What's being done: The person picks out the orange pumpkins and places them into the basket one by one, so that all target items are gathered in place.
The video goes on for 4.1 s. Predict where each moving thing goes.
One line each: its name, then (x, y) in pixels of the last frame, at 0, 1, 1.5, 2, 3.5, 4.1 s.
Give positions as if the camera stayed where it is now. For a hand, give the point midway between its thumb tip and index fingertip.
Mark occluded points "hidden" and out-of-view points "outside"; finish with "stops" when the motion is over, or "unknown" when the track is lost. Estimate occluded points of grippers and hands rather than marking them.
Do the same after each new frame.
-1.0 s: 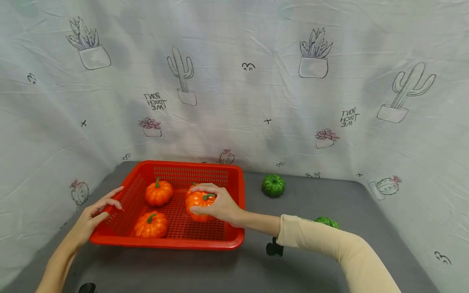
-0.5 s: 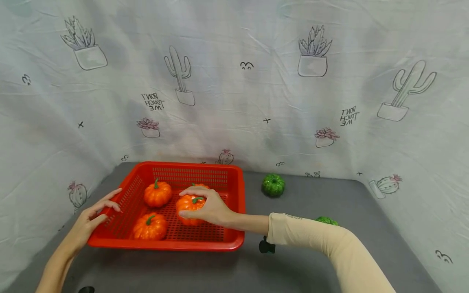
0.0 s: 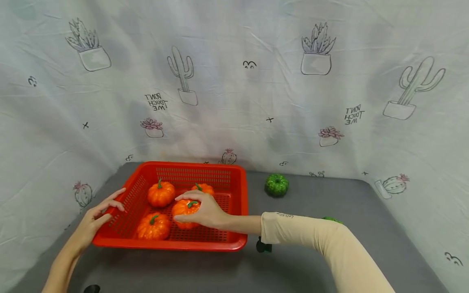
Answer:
orange pumpkin: (187, 214) (184, 217) (185, 218) (189, 219) (191, 223) (195, 227)
right hand: (171, 211) (170, 218) (171, 217) (176, 218) (177, 225) (180, 230)

